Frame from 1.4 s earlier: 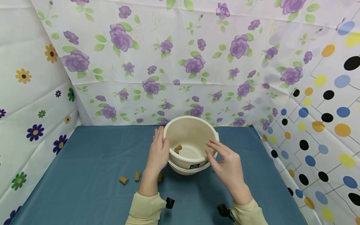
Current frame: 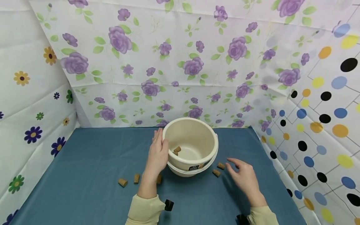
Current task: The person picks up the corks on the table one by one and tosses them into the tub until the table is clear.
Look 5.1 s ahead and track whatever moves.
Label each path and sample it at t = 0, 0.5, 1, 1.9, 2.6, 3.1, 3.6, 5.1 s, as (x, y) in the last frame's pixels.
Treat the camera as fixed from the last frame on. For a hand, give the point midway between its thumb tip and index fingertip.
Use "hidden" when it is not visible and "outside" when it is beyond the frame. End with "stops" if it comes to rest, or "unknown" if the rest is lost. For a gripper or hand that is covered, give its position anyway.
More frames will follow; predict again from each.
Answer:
right hand: (223, 160) (220, 163) (219, 163) (218, 163) (218, 165) (218, 166) (218, 166) (220, 163)

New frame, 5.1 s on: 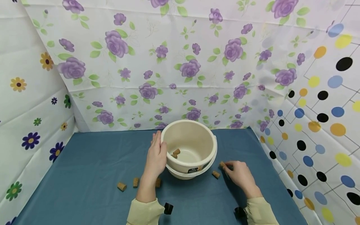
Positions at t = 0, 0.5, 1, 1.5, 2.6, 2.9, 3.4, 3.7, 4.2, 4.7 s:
brown cork: (223, 164) (224, 162) (225, 160) (226, 158) (226, 155) (226, 154) (224, 152) (223, 151) (221, 150) (219, 148)
right hand: (220, 165) (222, 162) (223, 161) (223, 159) (223, 156) (223, 155) (222, 153) (221, 152) (219, 150) (217, 148)

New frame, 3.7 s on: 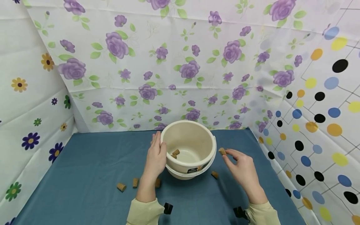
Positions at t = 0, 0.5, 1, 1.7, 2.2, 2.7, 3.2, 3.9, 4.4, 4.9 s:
brown cork: (222, 151) (220, 150) (218, 148) (210, 147) (205, 146) (200, 147) (199, 147) hidden hidden hidden
right hand: (220, 153) (218, 150) (217, 149) (207, 147) (202, 146) (197, 147) (197, 147) (198, 146) stops

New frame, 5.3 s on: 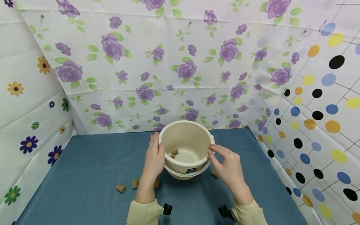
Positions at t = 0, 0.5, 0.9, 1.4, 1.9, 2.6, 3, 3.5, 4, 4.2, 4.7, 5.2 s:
right hand: (205, 148) (212, 151) (214, 155) (214, 158) (213, 159) (213, 160) (213, 162) (212, 165) (211, 168) (210, 169) (211, 174) (211, 175)

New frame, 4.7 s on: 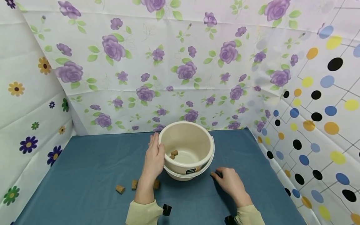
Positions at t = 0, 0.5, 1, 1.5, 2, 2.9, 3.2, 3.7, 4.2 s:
brown cork: (213, 175) (213, 175) (214, 175) (214, 175) (214, 173) (218, 166) (220, 161) (223, 150) (209, 147)
right hand: (210, 174) (210, 176) (211, 177) (211, 176) (211, 173) (214, 165) (216, 160) (220, 149) (207, 147)

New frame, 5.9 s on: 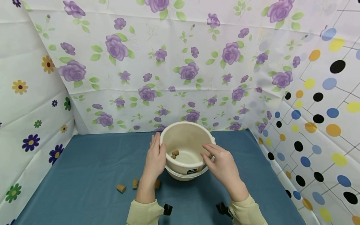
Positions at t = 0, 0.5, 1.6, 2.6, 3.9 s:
right hand: (199, 149) (202, 145) (209, 134) stops

